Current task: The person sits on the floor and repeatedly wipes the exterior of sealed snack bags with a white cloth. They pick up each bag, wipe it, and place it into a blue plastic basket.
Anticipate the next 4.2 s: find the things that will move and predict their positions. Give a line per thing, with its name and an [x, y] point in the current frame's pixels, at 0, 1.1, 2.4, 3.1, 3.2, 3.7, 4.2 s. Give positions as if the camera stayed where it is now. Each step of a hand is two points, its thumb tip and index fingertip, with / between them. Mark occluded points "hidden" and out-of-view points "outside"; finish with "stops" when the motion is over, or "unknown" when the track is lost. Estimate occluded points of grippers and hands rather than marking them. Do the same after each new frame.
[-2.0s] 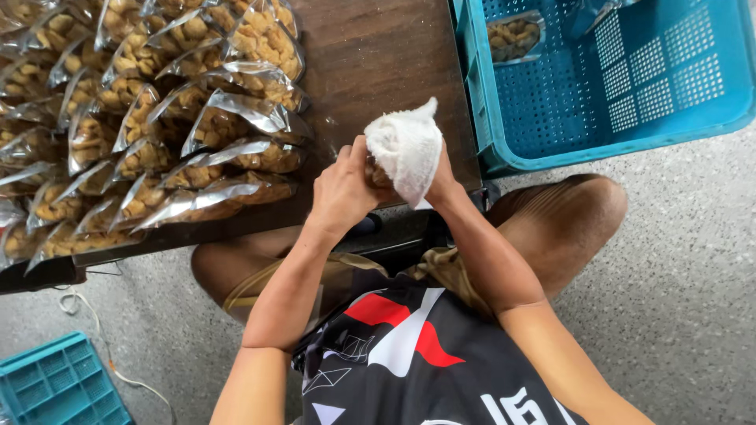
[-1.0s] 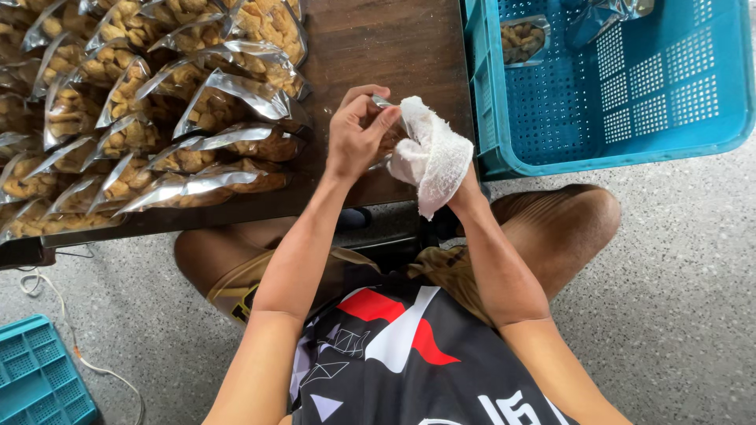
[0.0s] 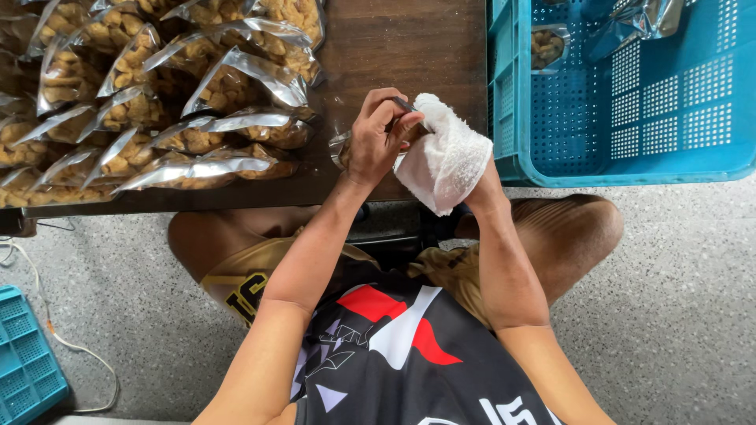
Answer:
white cloth: [445, 156] [447, 154] [463, 147] [578, 151] [623, 145] [698, 170] [665, 163]
clear and silver snack bag: [384, 136] [384, 134] [387, 87] outside outside outside outside
clear and silver snack bag: [632, 24] [632, 24] [632, 24] [632, 24] [632, 24] [649, 26] [666, 29]
left hand: [420, 119]/[404, 118] [405, 122]/[395, 120] [377, 64]/[373, 79] outside outside unknown
right hand: [436, 147]/[435, 134] [443, 145]/[435, 130] [449, 130]/[455, 108] [521, 141]/[539, 100] [591, 127]/[625, 90] [688, 129]/[724, 109] [653, 127]/[686, 105]

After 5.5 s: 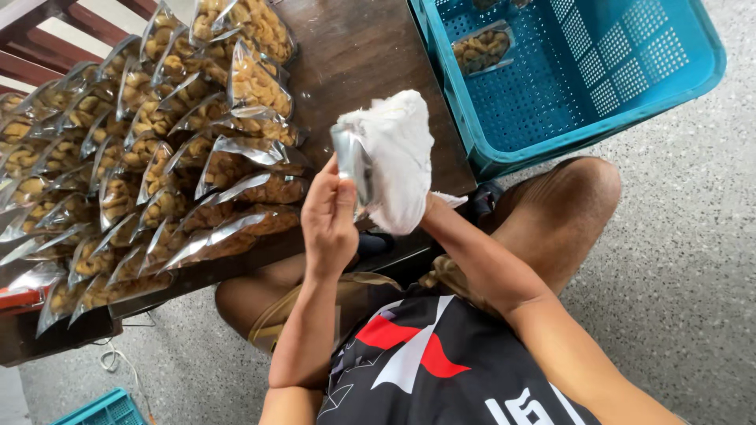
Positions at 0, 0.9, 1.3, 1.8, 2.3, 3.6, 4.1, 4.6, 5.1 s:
white cloth: [396, 157] [395, 160] [397, 171] [425, 173] [429, 177] [415, 186] [415, 182] [418, 189] [429, 188]
clear and silver snack bag: [353, 168] [359, 185] [369, 191] [363, 173] [375, 191] [370, 182] [368, 187] [368, 178] [356, 193]
left hand: [347, 184]/[355, 187] [377, 199]/[353, 165] [388, 201]/[371, 167] [361, 162]/[336, 155] [362, 158]/[367, 167] [352, 163]/[357, 179] [354, 165]/[362, 173] [376, 169]/[377, 173] [387, 172]/[383, 168]
right hand: [355, 186]/[351, 160] [363, 174]/[360, 159] [365, 171]/[367, 168] [411, 162]/[402, 152] [392, 172]/[383, 161] [375, 187]/[362, 171] [380, 184]/[369, 169] [377, 191]/[374, 184] [398, 180]/[393, 172]

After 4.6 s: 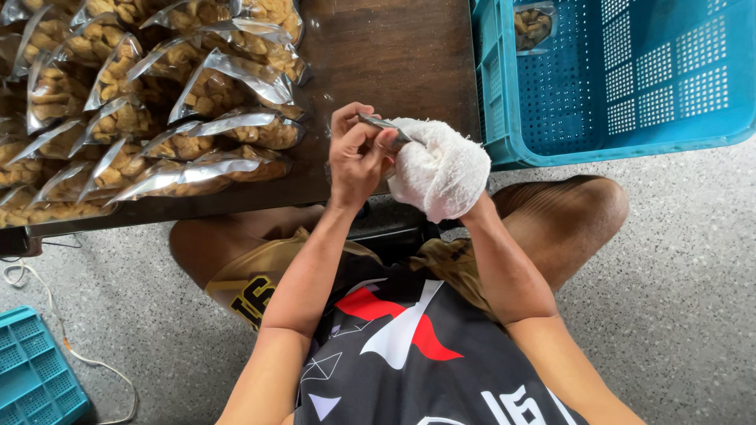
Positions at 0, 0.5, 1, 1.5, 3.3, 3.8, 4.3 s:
white cloth: [439, 169] [446, 169] [443, 164] [482, 159] [632, 125] [616, 124] [431, 160]
clear and silver snack bag: [380, 144] [362, 157] [357, 141] [386, 109] outside stops
clear and silver snack bag: hidden hidden hidden hidden hidden outside [377, 156]
left hand: [393, 136]/[391, 141] [404, 142]/[400, 136] [403, 144]/[402, 142] [362, 73]/[364, 96] unknown
right hand: [395, 163]/[391, 154] [416, 154]/[411, 143] [425, 145]/[421, 134] [464, 139]/[470, 118] [630, 94]/[627, 87] [597, 94]/[609, 75] [367, 160]/[372, 119]

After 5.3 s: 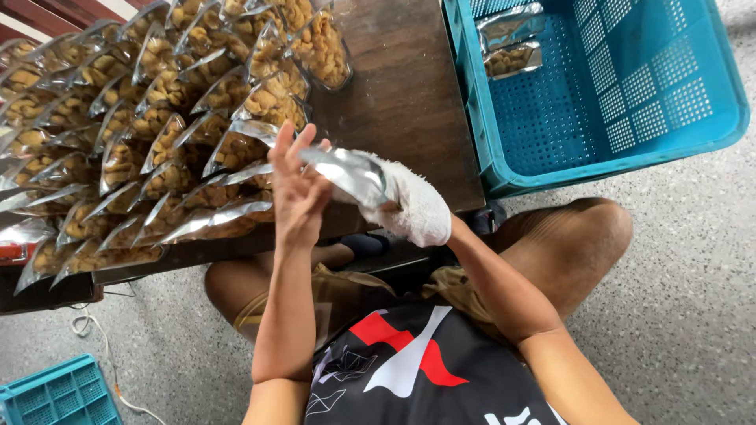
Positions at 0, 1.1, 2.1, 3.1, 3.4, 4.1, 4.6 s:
white cloth: [411, 203] [381, 194] [386, 194] [399, 193] [410, 194] [416, 187] [416, 183]
clear and silver snack bag: [348, 177] [347, 194] [351, 181] [355, 183] [364, 179] [346, 190] [347, 161]
left hand: [319, 186]/[302, 140] [348, 200]/[334, 194] [331, 169]/[334, 175] [346, 165]/[346, 167] [352, 169]/[354, 162] [356, 175]/[349, 181] [338, 146]/[336, 164]
right hand: [360, 210]/[352, 177] [345, 186]/[342, 185] [356, 183]/[348, 169] [370, 184]/[363, 171] [386, 187]/[385, 176] [387, 190]/[391, 182] [382, 178]/[378, 168]

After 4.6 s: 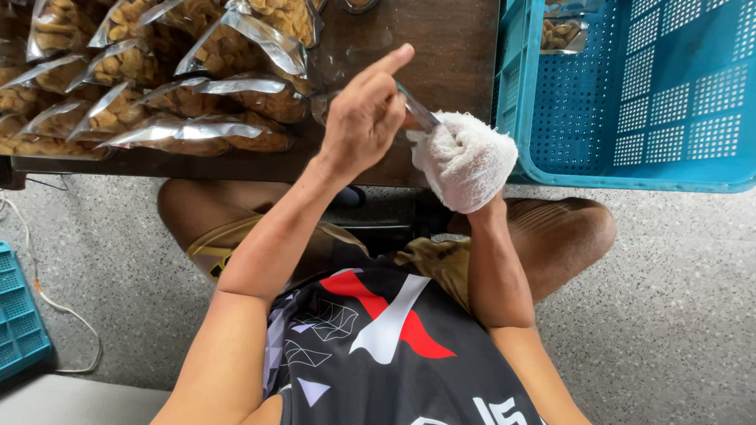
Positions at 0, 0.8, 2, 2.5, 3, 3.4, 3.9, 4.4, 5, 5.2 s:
white cloth: [465, 159] [530, 155] [725, 175] [709, 169] [530, 171] [433, 164] [454, 153] [426, 142] [498, 165] [426, 156]
clear and silver snack bag: [384, 109] [289, 37] [371, 2] stops
clear and silver snack bag: [563, 35] [563, 35] [580, 43] [635, 34] [520, 123] [398, 154] [399, 144] [387, 150] [388, 136] [389, 138]
left hand: [394, 92]/[385, 112] outside [571, 56]/[573, 45] [634, 31]/[641, 15] [520, 153]/[520, 145] [409, 156]/[408, 126] [411, 169]/[418, 130] [412, 159]/[422, 120] [379, 141]/[389, 139] [406, 157]/[422, 139]
right hand: [431, 143]/[428, 130] [512, 110]/[509, 97] [696, 155]/[699, 141] [688, 146]/[694, 127] [462, 175]/[482, 131] [390, 170]/[404, 128] [415, 155]/[439, 113] [399, 164]/[427, 120] [442, 178]/[485, 101] [394, 172]/[432, 118]

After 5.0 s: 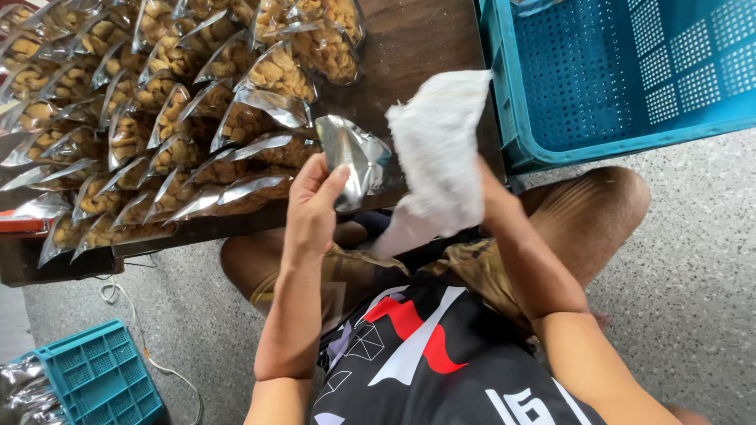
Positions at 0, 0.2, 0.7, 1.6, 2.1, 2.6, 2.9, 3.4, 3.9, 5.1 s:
white cloth: [439, 156] [390, 167] [422, 150] [408, 162] [427, 171] [448, 166] [442, 165] [448, 170] [447, 177] [443, 184]
clear and silver snack bag: [356, 161] [355, 162] [372, 160] [383, 193] [373, 183] [385, 167] [388, 155] [392, 161] [391, 167] [379, 184]
left hand: [344, 168]/[352, 164] [365, 174]/[377, 154] [366, 181]/[372, 185] [398, 201]/[386, 166] [392, 193]/[382, 166] [378, 135]/[362, 125] [380, 134]/[381, 144] [389, 137]/[389, 147] [378, 147]/[382, 140] [406, 175]/[403, 172]
right hand: [394, 183]/[407, 107] [367, 190]/[382, 134] [382, 173]/[392, 134] [399, 192]/[394, 166] [398, 188]/[395, 154] [420, 162]/[415, 136] [415, 167]/[411, 141] [420, 174]/[414, 149] [414, 179]/[410, 149] [416, 178]/[411, 171]

